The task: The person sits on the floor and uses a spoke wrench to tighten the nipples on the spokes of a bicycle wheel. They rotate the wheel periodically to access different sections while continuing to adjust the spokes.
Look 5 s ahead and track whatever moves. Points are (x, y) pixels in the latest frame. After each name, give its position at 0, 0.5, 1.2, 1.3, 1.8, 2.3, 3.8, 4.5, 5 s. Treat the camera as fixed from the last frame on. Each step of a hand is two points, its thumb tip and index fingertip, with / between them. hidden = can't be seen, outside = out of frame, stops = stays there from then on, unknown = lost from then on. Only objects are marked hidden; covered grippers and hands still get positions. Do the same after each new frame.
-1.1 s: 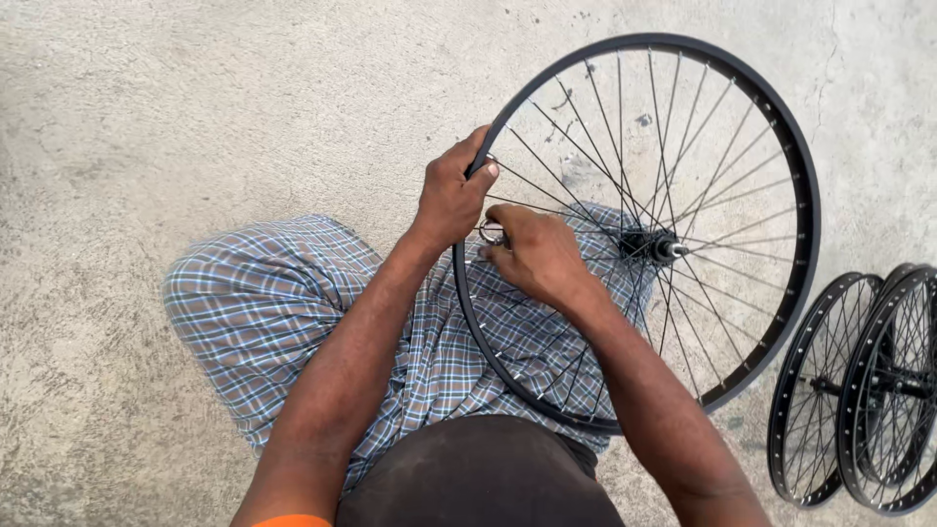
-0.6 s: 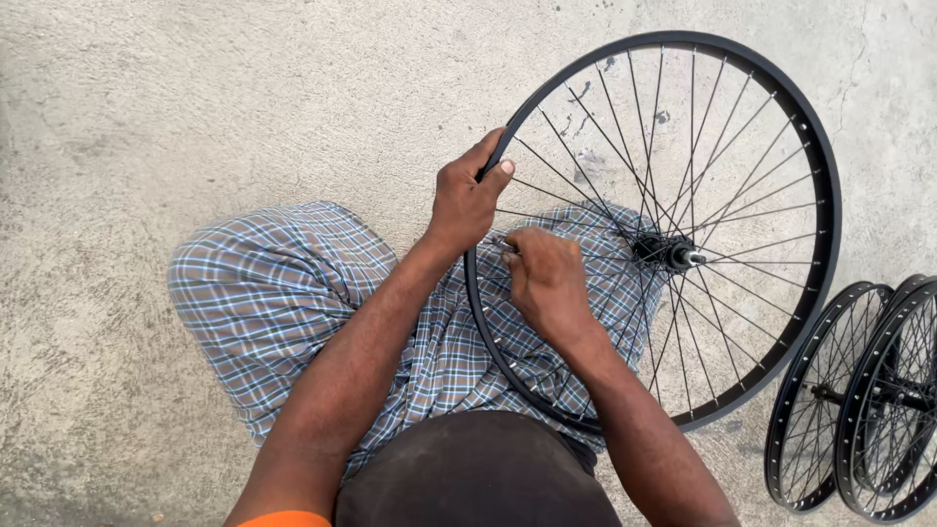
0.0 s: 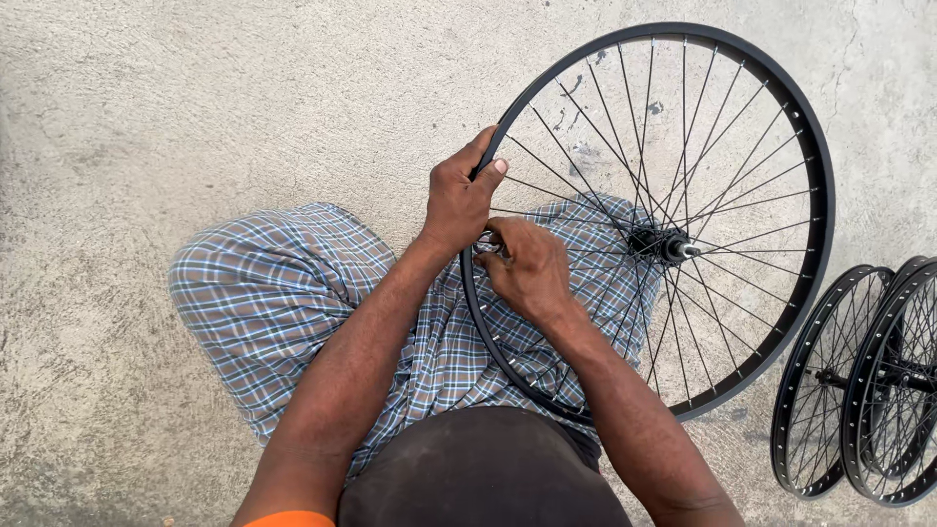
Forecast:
left hand: (504, 165)/(495, 129) (508, 143)/(508, 116) (499, 144)/(505, 123) (499, 146)/(506, 124) (502, 153)/(504, 127) (497, 151)/(501, 127) (503, 152)/(506, 126) (500, 152)/(504, 128) (501, 159)/(499, 130)
right hand: (477, 257)/(487, 227) (501, 223)/(502, 221) (487, 248)/(488, 235) (491, 240)/(489, 232) (486, 213)/(483, 235) (507, 244)/(501, 237) (486, 259)/(485, 227) (483, 260)/(485, 231) (488, 225)/(496, 243)

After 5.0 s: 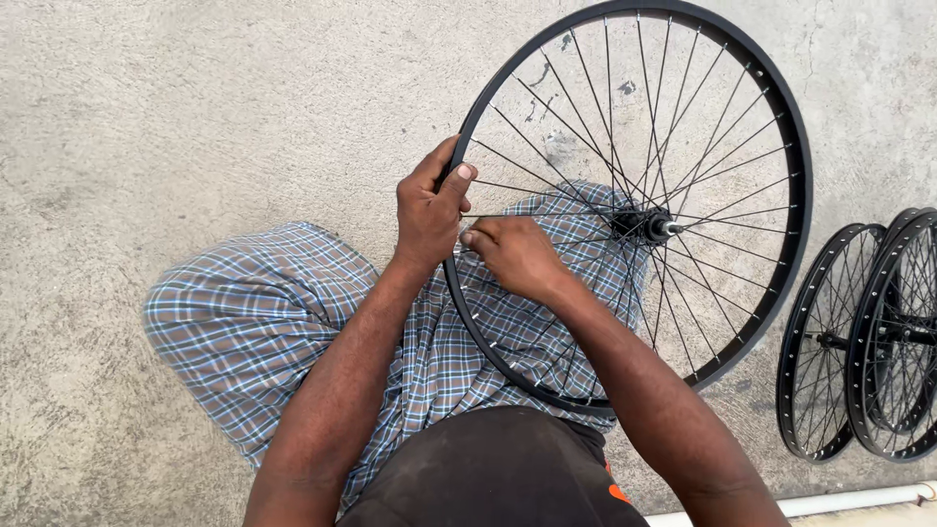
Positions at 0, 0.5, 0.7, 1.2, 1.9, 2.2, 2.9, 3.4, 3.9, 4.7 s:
small round metal spoke wrench: (467, 237) (486, 249) (479, 246) (492, 238) (481, 284) (487, 288) (468, 237) (471, 228) (505, 209) (465, 233)
left hand: (470, 166)/(466, 136) (482, 165)/(472, 135) (482, 166)/(472, 136) (481, 166)/(473, 135) (480, 167)/(470, 132) (485, 168)/(478, 132) (470, 155)/(466, 126) (466, 149)/(468, 124) (478, 136)/(473, 106) (473, 155)/(462, 122)
right hand: (466, 232)/(477, 249) (475, 258)/(483, 246) (477, 257)/(477, 242) (497, 246)/(496, 229) (481, 286)/(475, 268) (478, 303)/(475, 274) (461, 260)/(465, 230) (460, 240)/(465, 205) (500, 226)/(505, 211) (465, 237)/(471, 234)

